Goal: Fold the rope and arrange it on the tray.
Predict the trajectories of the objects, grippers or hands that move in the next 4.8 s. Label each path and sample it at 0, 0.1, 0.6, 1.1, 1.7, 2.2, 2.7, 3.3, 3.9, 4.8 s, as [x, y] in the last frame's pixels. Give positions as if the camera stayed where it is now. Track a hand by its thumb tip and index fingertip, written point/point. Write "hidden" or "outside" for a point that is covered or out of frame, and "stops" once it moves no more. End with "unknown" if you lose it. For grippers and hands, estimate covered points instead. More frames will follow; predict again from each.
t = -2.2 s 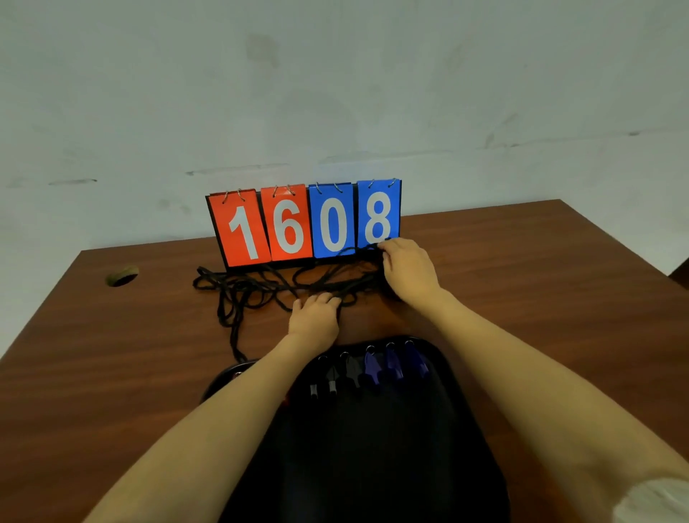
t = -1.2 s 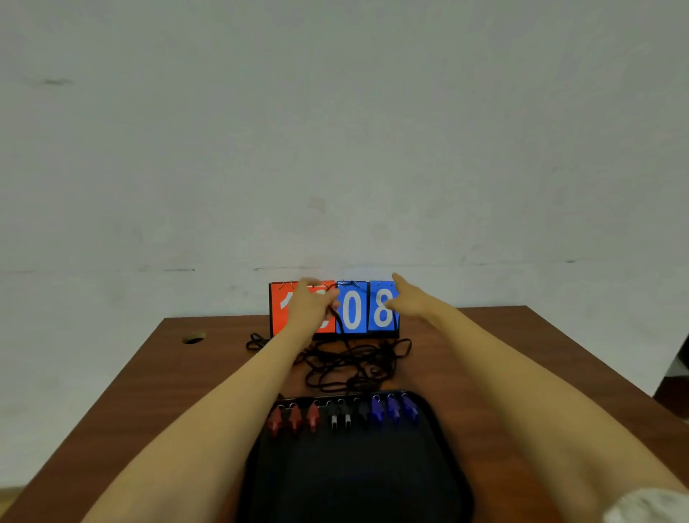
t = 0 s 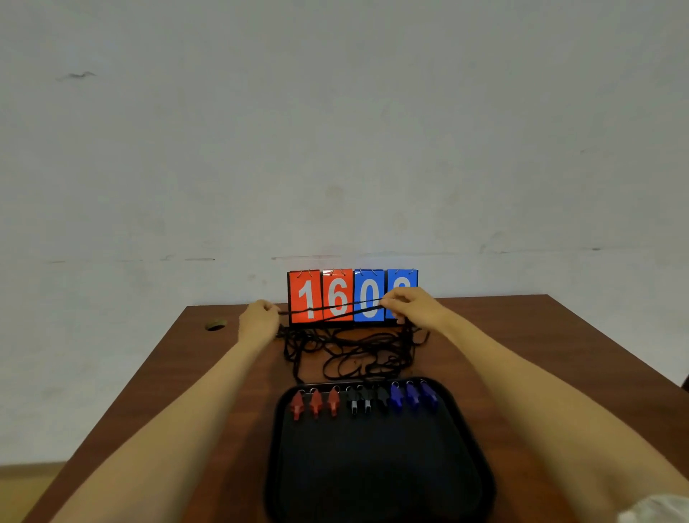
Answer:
black lanyard rope: [336, 308] [344, 310] [356, 320] [365, 305] [379, 333] [351, 364] [386, 354] [380, 461] [383, 479] [371, 478]
left hand: [270, 309]/[279, 313] [276, 323]/[286, 327] [347, 275]/[371, 305] [348, 310]/[347, 331] [371, 304]/[382, 313] [366, 309]/[373, 316] [341, 368]/[351, 384] [300, 457]/[290, 468] [307, 464]/[308, 453] [370, 385]/[372, 379]
right hand: [382, 300]/[380, 308] [384, 293]/[379, 299] [350, 294]/[359, 291] [392, 280]/[387, 289] [385, 300]/[390, 301] [376, 319]/[377, 318] [444, 333]/[439, 346] [471, 447]/[475, 454] [466, 471]/[465, 455] [409, 381]/[407, 373]

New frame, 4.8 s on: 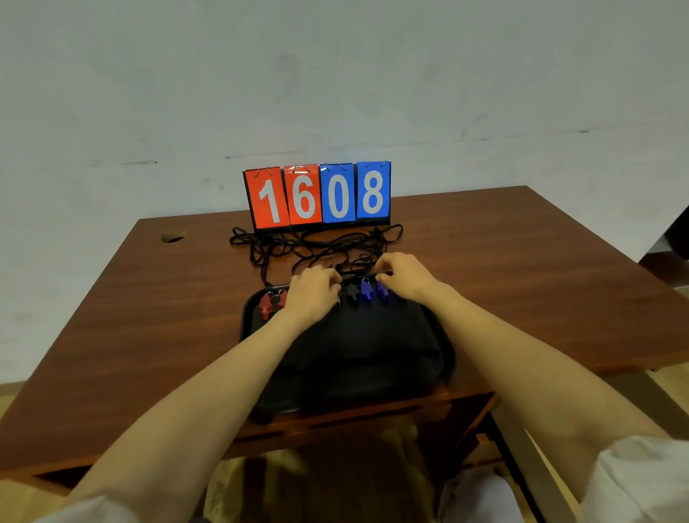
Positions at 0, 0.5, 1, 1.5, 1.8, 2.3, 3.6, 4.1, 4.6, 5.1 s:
black lanyard rope: [350, 253] [346, 244] [330, 243] [323, 164] [328, 124] [313, 164] [338, 153] [347, 172] [357, 202] [336, 220]
left hand: [337, 281]/[339, 276] [333, 264]/[325, 268] [317, 242]/[317, 245] [302, 178]/[309, 189] [282, 158]/[283, 169] [297, 146]/[296, 144] [306, 179]/[299, 195] [285, 179]/[289, 196] [348, 207]/[335, 192] [285, 220]/[296, 220]
right hand: [377, 275]/[376, 268] [341, 261]/[329, 264] [339, 244]/[331, 242] [351, 139]/[349, 149] [397, 70]/[392, 75] [368, 132]/[348, 131] [384, 129]/[377, 147] [403, 162]/[404, 179] [372, 186]/[377, 198] [387, 190]/[382, 206]

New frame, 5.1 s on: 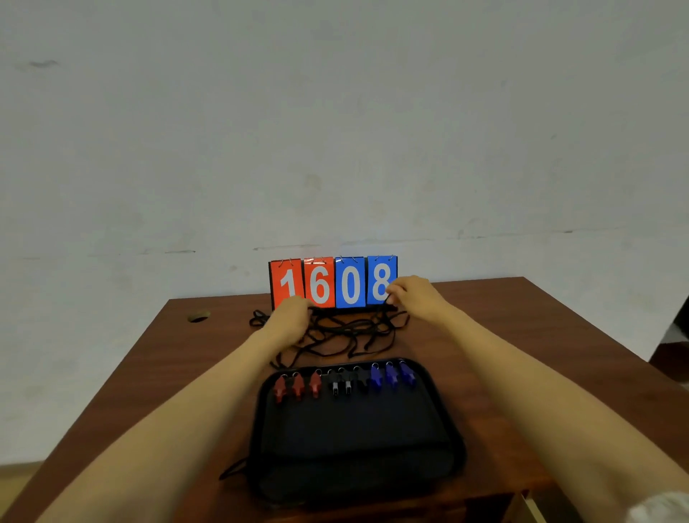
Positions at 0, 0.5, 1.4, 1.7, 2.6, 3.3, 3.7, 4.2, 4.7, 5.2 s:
black lanyard rope: [350, 310] [350, 371] [362, 443] [361, 442] [347, 445] stops
black lanyard rope: hidden hidden hidden hidden [346, 343] [359, 346] [358, 305] [338, 285] [349, 271] [345, 282]
left hand: [306, 309]/[315, 308] [272, 378]/[271, 385] [274, 435]/[271, 438] [286, 439]/[277, 433] [348, 390]/[345, 378] [353, 352]/[350, 349] [349, 291]/[350, 290] [297, 304]/[295, 302] [356, 258]/[345, 251] [311, 267]/[313, 271]
right hand: [394, 286]/[390, 298] [437, 358]/[437, 366] [450, 429]/[456, 436] [440, 428]/[438, 422] [387, 377]/[382, 368] [379, 346]/[370, 337] [356, 316]/[357, 318] [382, 266]/[380, 271] [352, 256]/[348, 255] [377, 264]/[371, 263]

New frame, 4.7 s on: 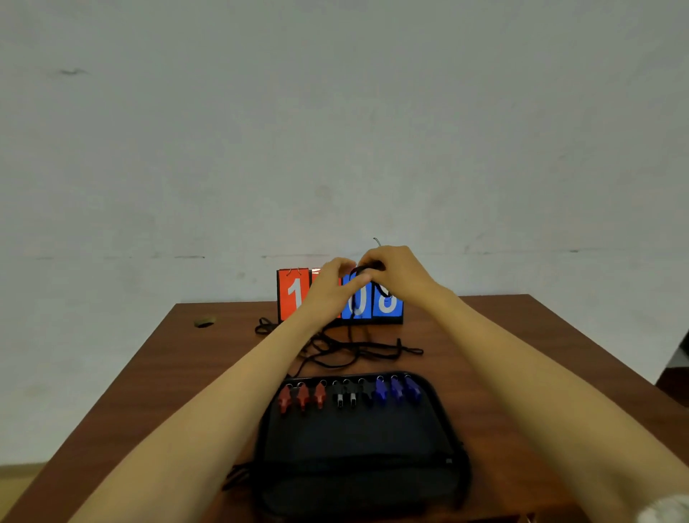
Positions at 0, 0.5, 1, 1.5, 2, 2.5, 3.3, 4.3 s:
black lanyard rope: [361, 283] [356, 294] [362, 333] [359, 306] [358, 402] [359, 450] [365, 451] [347, 452]
left hand: [368, 271]/[357, 263] [323, 278]/[325, 281] [377, 285]/[366, 274] [333, 311]/[332, 336] [277, 413]/[276, 423] [265, 437]/[262, 438] [290, 444]/[291, 430] [307, 361]/[311, 357]
right hand: [364, 268]/[359, 267] [388, 277]/[382, 276] [381, 258]/[374, 261] [440, 274]/[430, 279] [457, 386]/[451, 391] [462, 434]/[459, 443] [446, 443]/[437, 423] [356, 355]/[351, 348]

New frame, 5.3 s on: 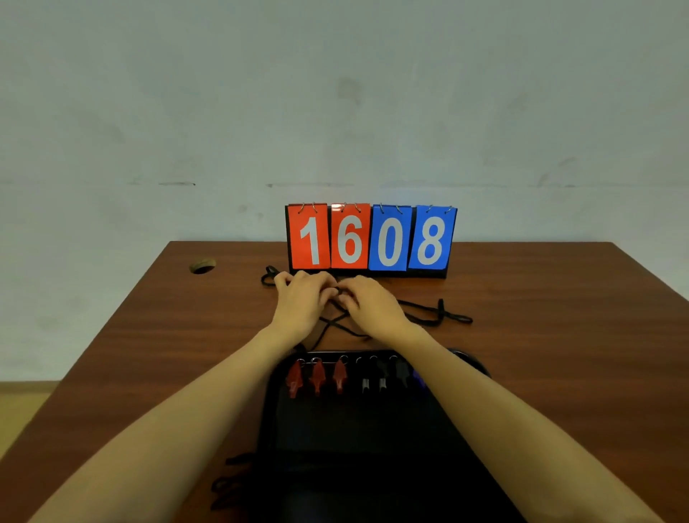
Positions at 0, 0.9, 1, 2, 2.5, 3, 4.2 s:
black lanyard rope: [336, 304] [376, 191] [376, 198] [381, 401] [384, 468] [391, 474] [393, 479]
left hand: [332, 282]/[335, 284] [314, 209]/[316, 205] [301, 220]/[307, 204] [243, 392]/[245, 397] [246, 435]/[254, 441] [252, 441]/[259, 428] [319, 490]/[322, 443]
right hand: [342, 290]/[338, 281] [578, 135]/[551, 145] [584, 153]/[555, 160] [532, 385]/[528, 393] [532, 444]/[528, 455] [524, 449]/[520, 450] [482, 480]/[459, 442]

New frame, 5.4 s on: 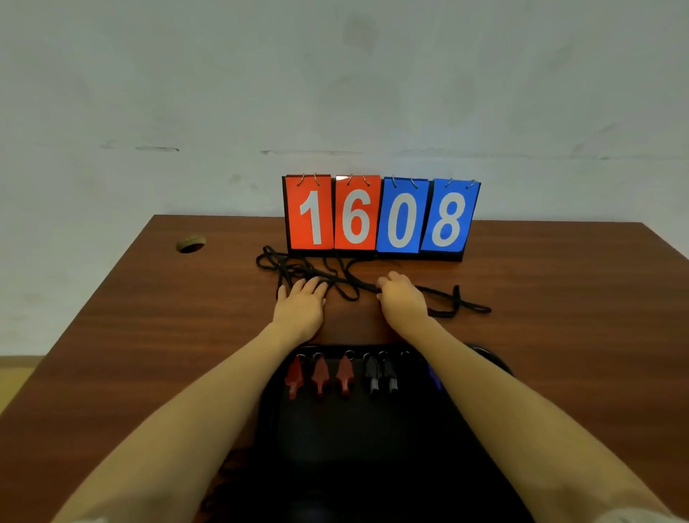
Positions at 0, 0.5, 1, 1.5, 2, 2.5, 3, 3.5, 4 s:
black lanyard rope: [415, 297] [382, 293] [385, 316] [415, 228] [427, 203] [353, 199] [394, 304] [390, 427] [399, 468]
left hand: [321, 296]/[325, 280] [371, 265]/[378, 292] [400, 271]/[401, 288] [378, 227]/[379, 238] [457, 147]/[463, 170] [318, 198]/[322, 238] [257, 323]/[268, 323] [236, 425]/[247, 430] [250, 451]/[256, 465]
right hand: [387, 292]/[382, 282] [387, 285]/[382, 278] [381, 293]/[375, 261] [440, 202]/[436, 198] [507, 40]/[527, 28] [554, 135]/[534, 143] [584, 283]/[572, 286] [568, 412]/[557, 415] [564, 453]/[550, 448]

